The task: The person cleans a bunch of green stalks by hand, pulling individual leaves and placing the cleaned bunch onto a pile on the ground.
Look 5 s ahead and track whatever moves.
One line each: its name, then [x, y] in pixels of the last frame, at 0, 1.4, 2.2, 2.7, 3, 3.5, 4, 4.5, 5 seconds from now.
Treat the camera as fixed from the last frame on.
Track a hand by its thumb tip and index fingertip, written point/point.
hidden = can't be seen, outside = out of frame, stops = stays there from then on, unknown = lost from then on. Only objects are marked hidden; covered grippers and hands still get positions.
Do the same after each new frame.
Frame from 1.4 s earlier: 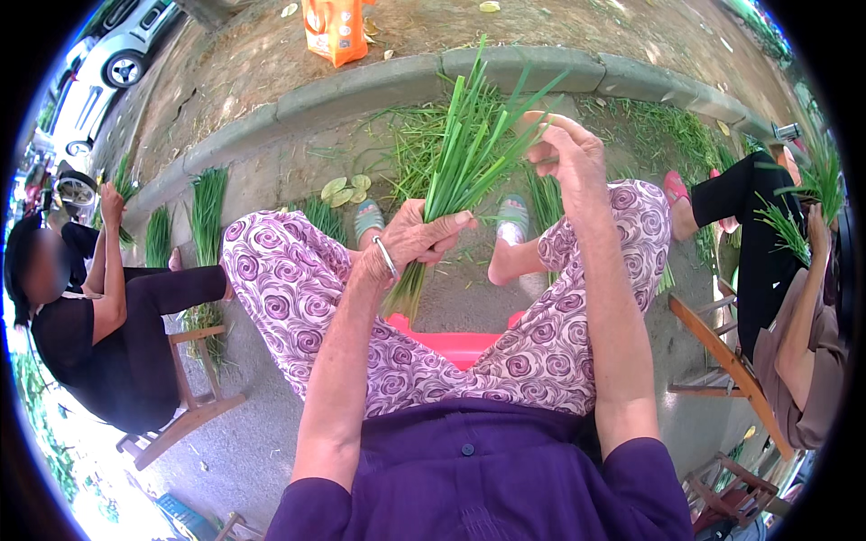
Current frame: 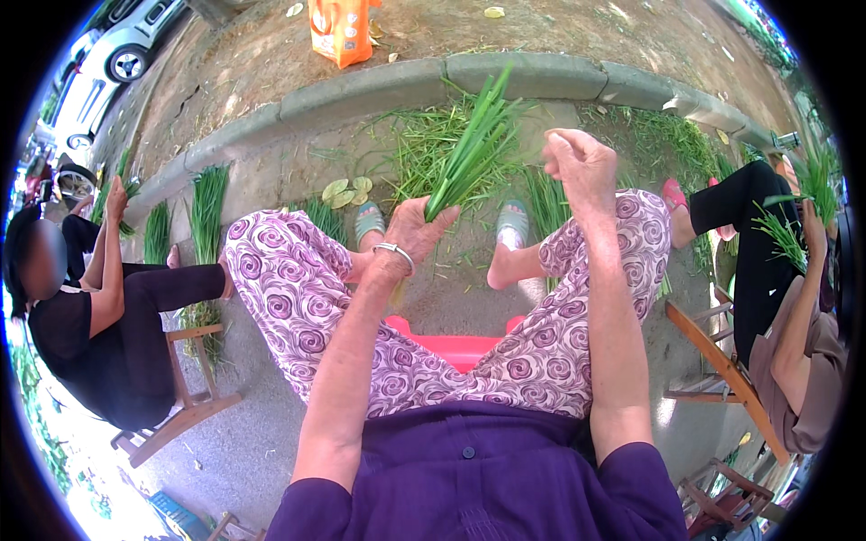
bunch of green chives: [460, 165] [451, 164] [402, 204] [402, 206] [403, 192] [534, 106] [633, 254] [630, 256] [594, 243]
left hand: [458, 212]/[445, 219] [439, 201]/[428, 206] [401, 163]/[425, 182] [365, 157]/[409, 158] [369, 151]/[409, 159] [380, 152]/[414, 154] [382, 208]/[401, 209] [407, 268]/[418, 273] [387, 253]/[403, 263]
right hand: [556, 138]/[548, 134] [558, 161]/[559, 163] [524, 167]/[512, 159] [458, 263]/[451, 234] [426, 246]/[429, 253] [532, 128]/[508, 134] [627, 282]/[621, 283] [622, 283]/[617, 284] [591, 269]/[588, 272]

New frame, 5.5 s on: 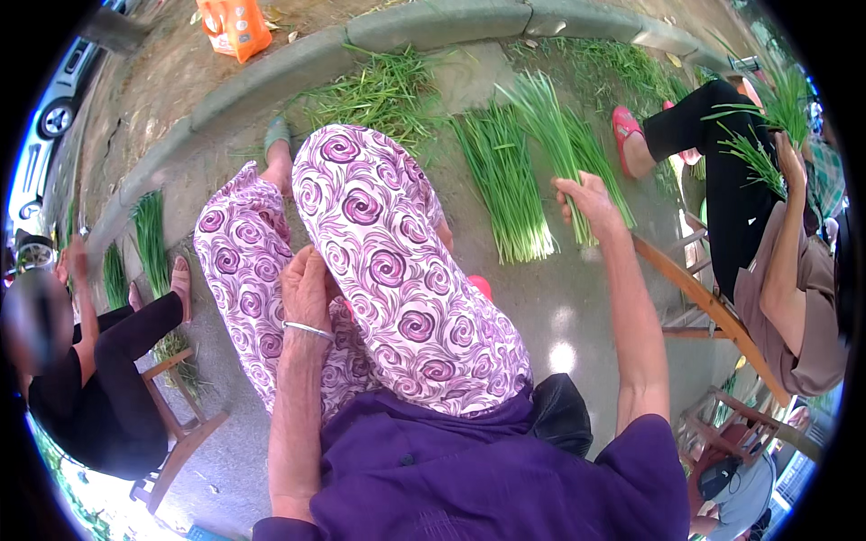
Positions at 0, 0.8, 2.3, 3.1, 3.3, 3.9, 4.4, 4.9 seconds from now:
bunch of green chives: [558, 151] [471, 167] [515, 157] [463, 152] [473, 109] [492, 148] [488, 152] [479, 149]
large pile of green chives: [505, 184] [505, 184] [505, 184] [452, 197] [456, 200] [456, 200] [456, 200] [449, 195]
left hand: [318, 242]/[333, 247] [344, 274]/[349, 274] unknown
right hand: [556, 181]/[560, 186] [474, 210]/[478, 217] [525, 207]/[531, 208] [488, 216]/[492, 207] [500, 176]/[501, 177] [514, 208]/[521, 208] [505, 234]/[504, 226] [485, 240]/[492, 237]

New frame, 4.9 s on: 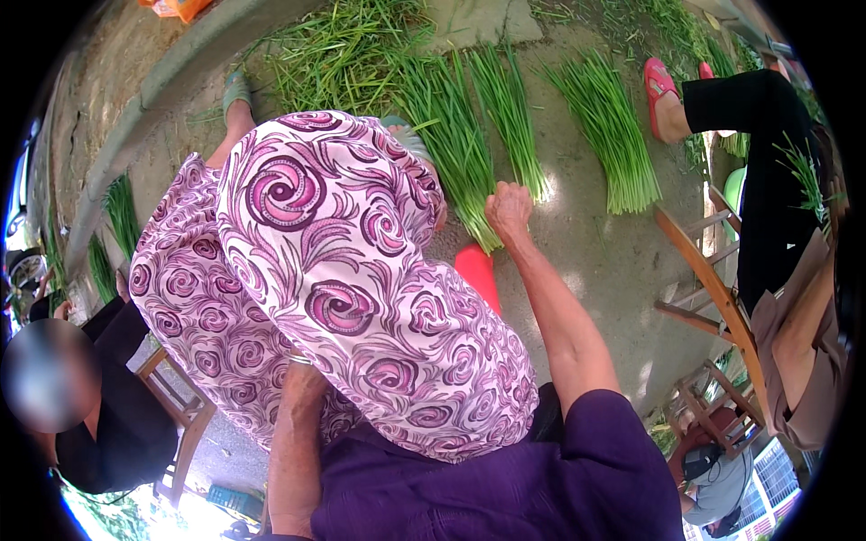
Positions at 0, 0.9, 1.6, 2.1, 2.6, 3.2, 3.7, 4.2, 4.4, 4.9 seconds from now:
large pile of green chives: [453, 151] [453, 156] [359, 181] stops
bunch of green chives: hidden hidden [485, 161] [484, 123] outside [203, 204] [190, 204] [188, 200] [199, 210] [242, 173]
left hand: [340, 339]/[337, 319] [352, 334]/[343, 303] [351, 326]/[334, 287] [333, 299]/[322, 276] [161, 237]/[216, 210] [203, 206]/[252, 156] [166, 189]/[174, 156] [197, 189]/[211, 149] [190, 204]/[228, 150] [257, 198]/[277, 154]
right hand: [494, 198]/[501, 194] [488, 209]/[505, 202] [490, 202]/[492, 206] [514, 179]/[525, 169] [231, 68]/[292, 57] [256, 280]/[281, 272] [328, 166]/[304, 206] [294, 298]/[319, 257] [281, 317]/[304, 296] [316, 250]/[333, 230]

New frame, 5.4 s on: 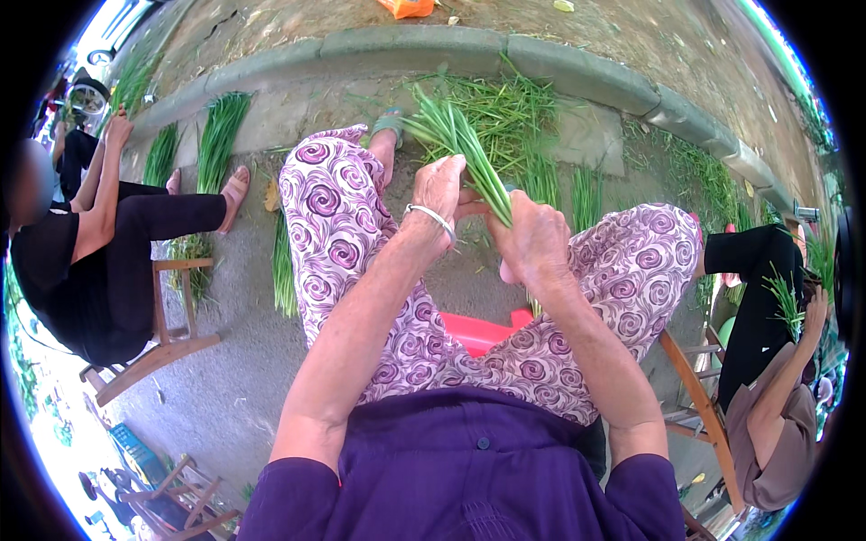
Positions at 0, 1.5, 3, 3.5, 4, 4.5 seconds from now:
bunch of green chives: [474, 162] [460, 137] [487, 152] [497, 159] [487, 163] [480, 160]
left hand: [465, 159]/[480, 164] [480, 138]/[487, 128] [500, 170]/[516, 170] [510, 184]/[525, 186] [503, 175]/[515, 173] [504, 185]/[504, 169]
right hand: [493, 214]/[516, 215] [480, 207]/[484, 221] [539, 158]/[530, 157] [557, 141]/[545, 144] [573, 144]/[557, 145] [581, 143]/[566, 140]

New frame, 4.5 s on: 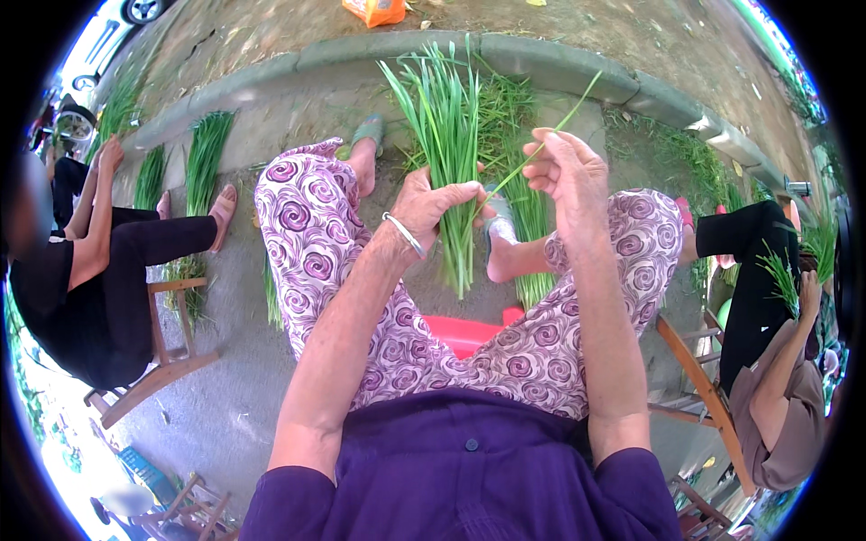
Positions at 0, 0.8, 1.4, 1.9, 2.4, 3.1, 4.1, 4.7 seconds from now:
bunch of green chives: [452, 162] [450, 145] [426, 143] [411, 145] [404, 143] [409, 140] [424, 134] [452, 134]
left hand: [477, 185]/[478, 169] [474, 179]/[476, 170] [452, 168]/[454, 157] [437, 166]/[437, 155] [430, 162]/[428, 153] [436, 165]/[430, 154] [449, 161]/[450, 150] [469, 179]/[469, 167]
right hand: [552, 136]/[537, 134] [611, 95]/[607, 81] [557, 136]/[541, 117] [551, 159]/[544, 158] [549, 152]/[551, 156] [526, 102]/[520, 93] [515, 120]/[514, 118] [532, 92]/[527, 84]

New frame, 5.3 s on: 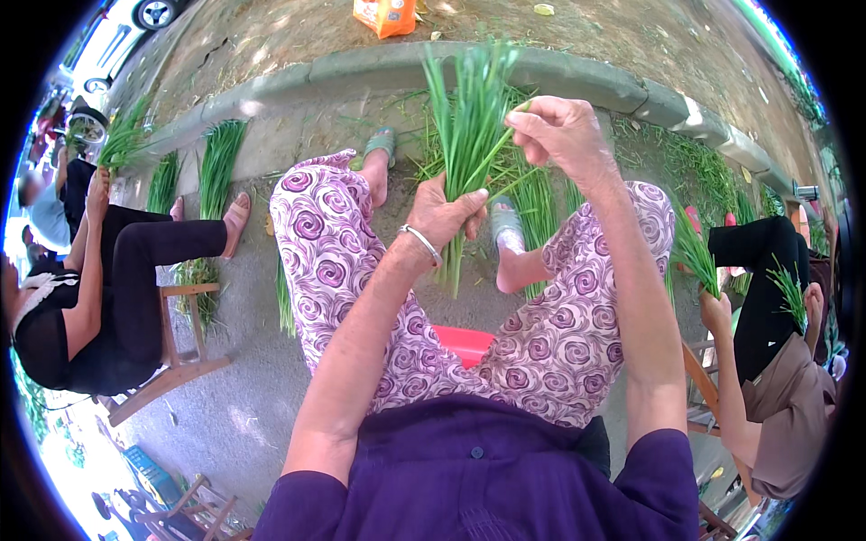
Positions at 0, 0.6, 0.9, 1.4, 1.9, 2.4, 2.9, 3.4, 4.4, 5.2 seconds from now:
bunch of green chives: [465, 156] [447, 159] [449, 154] [464, 152] [493, 159] [504, 161] [488, 156] [462, 148] [470, 146] [497, 157]
left hand: [487, 194]/[487, 186] [470, 173]/[470, 178] [470, 184]/[469, 182] [477, 192]/[476, 193] [489, 210]/[483, 210] [490, 216]/[485, 214] [485, 208]/[480, 206] [467, 180]/[459, 194] [471, 183]/[463, 198] [491, 202]/[478, 220]
right hand: [513, 116]/[517, 133] [533, 142]/[528, 145] [531, 163]/[525, 155] [546, 126]/[545, 115] [608, 97]/[599, 82] [618, 98]/[606, 100] [587, 120]/[580, 121] [576, 151]/[570, 144] [599, 106]/[598, 97] [588, 105]/[577, 105]

